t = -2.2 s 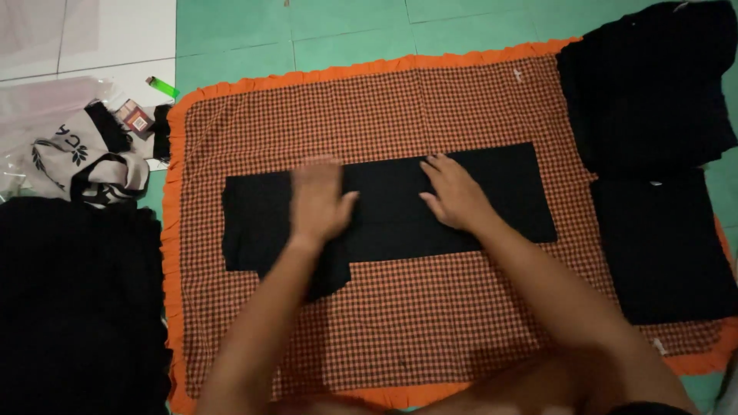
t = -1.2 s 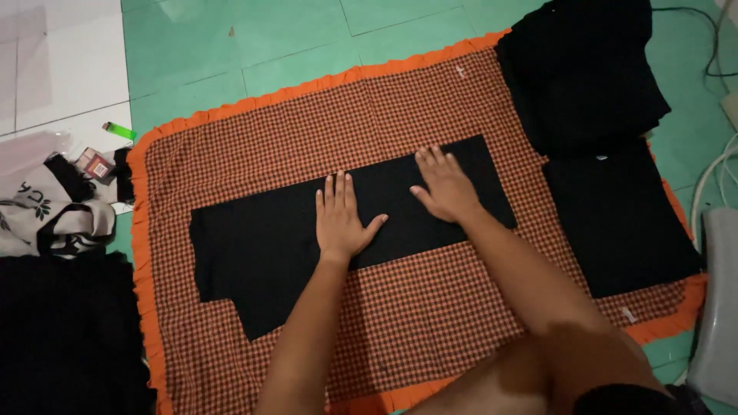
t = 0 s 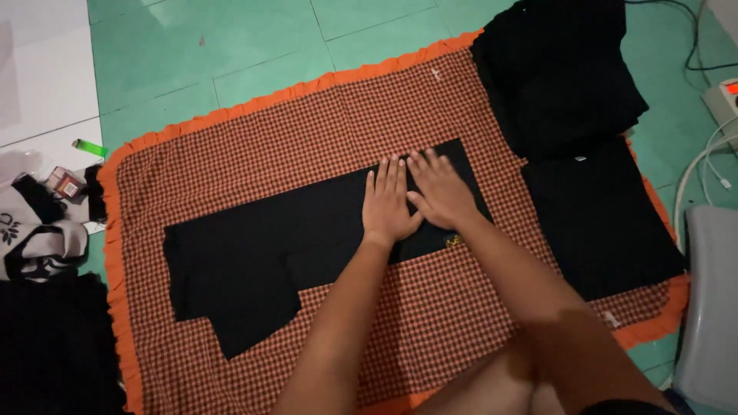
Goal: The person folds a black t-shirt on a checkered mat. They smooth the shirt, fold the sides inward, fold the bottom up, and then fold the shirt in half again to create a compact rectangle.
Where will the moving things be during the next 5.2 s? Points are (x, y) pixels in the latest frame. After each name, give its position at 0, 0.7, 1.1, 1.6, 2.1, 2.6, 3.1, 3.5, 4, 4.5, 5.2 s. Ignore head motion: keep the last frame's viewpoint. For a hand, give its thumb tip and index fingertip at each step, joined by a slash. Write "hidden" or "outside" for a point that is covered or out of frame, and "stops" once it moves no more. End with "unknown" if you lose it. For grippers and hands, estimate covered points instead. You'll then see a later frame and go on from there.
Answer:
black t-shirt with small yellow label: (325, 234) (325, 234) (325, 234) (325, 234) (325, 234) (320, 237) (318, 241) (322, 237) (314, 245) (319, 239) (319, 239)
left hand: (425, 209)/(402, 164) (350, 214)/(315, 185) (298, 231)/(260, 203) (245, 233)/(200, 213) (257, 243)/(225, 218) (252, 347)/(236, 329) (224, 352)/(225, 354) (228, 353)/(224, 353) (222, 303)/(215, 292) (254, 329)/(194, 284) (252, 293)/(212, 259)
right hand: (406, 195)/(409, 159) (412, 200)/(433, 153) (415, 197)/(433, 151) (346, 225)/(361, 177) (346, 227)/(354, 180) (299, 314)/(289, 289) (303, 299)/(304, 294) (310, 307)/(301, 296) (250, 283)/(249, 275) (260, 331)/(256, 258) (280, 355)/(262, 288)

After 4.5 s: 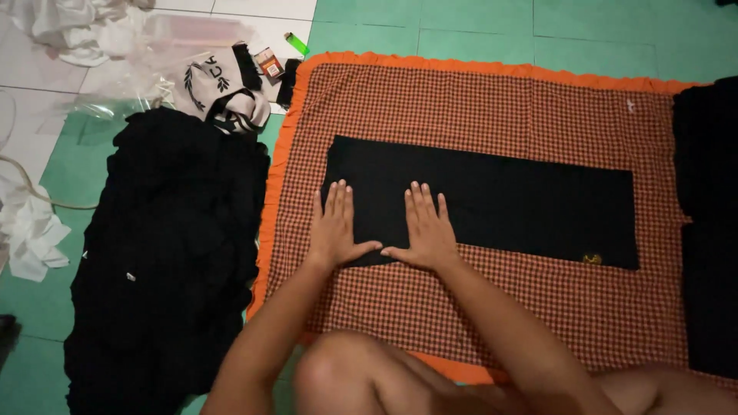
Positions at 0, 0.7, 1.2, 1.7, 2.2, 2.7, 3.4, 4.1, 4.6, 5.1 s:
left hand: (382, 251)/(348, 191) (389, 221)/(368, 178) (377, 259)/(369, 216) (361, 270)/(362, 262) (353, 263)/(357, 259) (347, 218)/(349, 213) (355, 154)/(356, 153) (353, 168)/(358, 153) (354, 170)/(354, 152) (350, 195)/(353, 160)
right hand: (383, 256)/(407, 194) (387, 284)/(396, 222) (380, 267)/(375, 226) (411, 275)/(398, 271) (412, 262)/(401, 249) (420, 223)/(412, 218) (417, 180)/(414, 163) (423, 178)/(415, 161) (416, 179)/(414, 161) (426, 192)/(421, 172)

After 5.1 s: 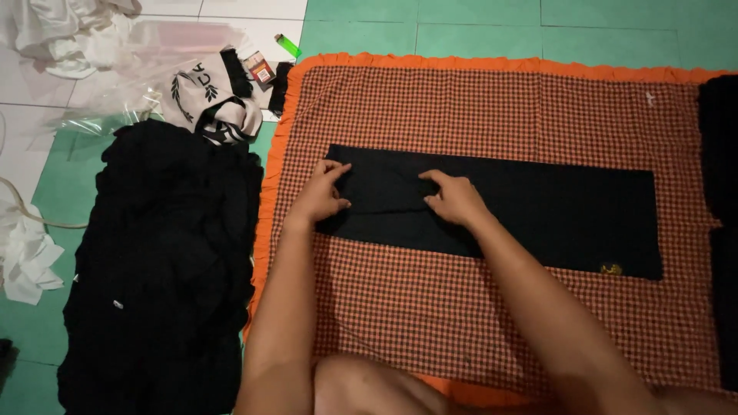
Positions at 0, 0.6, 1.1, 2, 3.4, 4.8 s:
left hand: (348, 205)/(350, 168) (389, 193)/(363, 160) (392, 204)/(352, 159) (397, 213)/(351, 160) (402, 208)/(370, 166) (414, 202)/(394, 158)
right hand: (428, 200)/(422, 179) (394, 205)/(403, 170) (385, 218)/(403, 170) (401, 207)/(413, 172) (401, 208)/(413, 172) (616, 229)/(634, 215)

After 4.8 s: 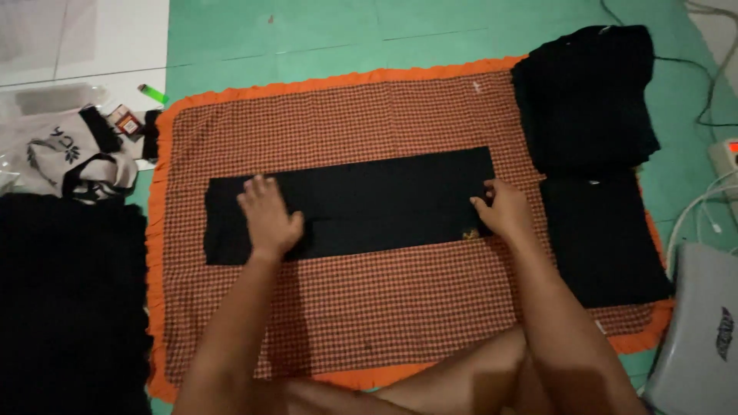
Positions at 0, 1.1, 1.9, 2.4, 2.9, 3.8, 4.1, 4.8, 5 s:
black t-shirt with small yellow label: (352, 209) (369, 207) (350, 208) (342, 207) (337, 210) (344, 208) stops
left hand: (300, 215)/(269, 179) (475, 218)/(456, 172) (432, 170)/(438, 170) (430, 166)/(429, 174) (427, 178)/(404, 186) (426, 191)/(414, 169) (423, 194)/(412, 165) (425, 196)/(418, 173) (426, 199)/(414, 173)
right hand: (473, 200)/(485, 184) (484, 198)/(479, 166) (461, 212)/(449, 167) (438, 222)/(430, 172) (454, 195)/(452, 172) (439, 213)/(441, 175) (441, 190)/(442, 171) (432, 196)/(426, 170) (431, 201)/(433, 168)

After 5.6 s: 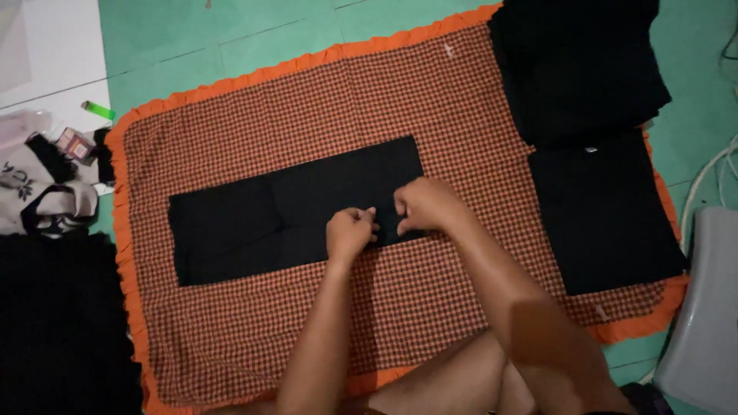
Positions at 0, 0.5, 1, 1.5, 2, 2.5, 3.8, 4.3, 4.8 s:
left hand: (375, 210)/(374, 221) (386, 188)/(386, 167) (376, 190)/(372, 174) (404, 220)/(391, 185) (405, 224)/(386, 186) (446, 251)/(421, 212) (385, 198)/(380, 164) (389, 238)/(383, 198) (418, 184)/(416, 153)
right hand: (399, 234)/(404, 214) (395, 245)/(398, 237) (427, 172)/(420, 161) (412, 187)/(402, 163) (424, 236)/(422, 158) (410, 184)/(399, 158) (407, 178)/(410, 148) (424, 244)/(428, 177) (387, 264)/(405, 223)

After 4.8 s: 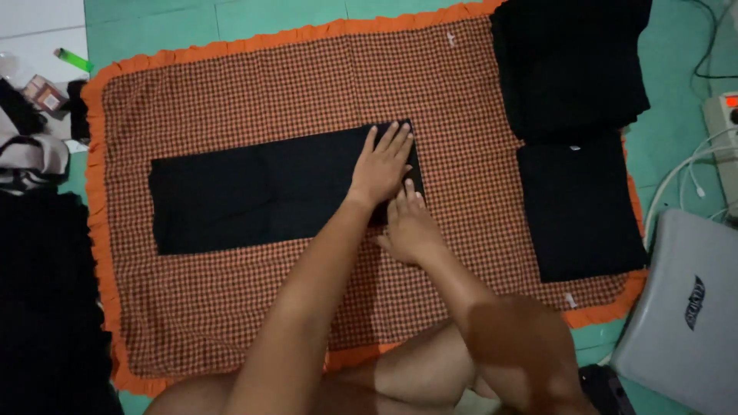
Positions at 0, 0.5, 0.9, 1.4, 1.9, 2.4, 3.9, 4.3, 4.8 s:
black t-shirt with small yellow label: (287, 189) (287, 189) (287, 189) (287, 189) (290, 188) (289, 190) (250, 198) (241, 199) (232, 201)
left hand: (411, 167)/(411, 136) (410, 161)/(403, 122) (413, 184)/(385, 147) (435, 209)/(400, 172) (427, 187)/(410, 177) (413, 176)/(420, 162) (242, 207)/(245, 150) (202, 220)/(200, 168) (195, 218)/(197, 163)
right hand: (377, 242)/(396, 204) (370, 261)/(386, 207) (432, 179)/(427, 170) (426, 169)/(418, 154) (436, 164)/(428, 151) (445, 158)/(440, 147) (365, 214)/(352, 182) (292, 206)/(279, 177) (218, 162)/(195, 156)

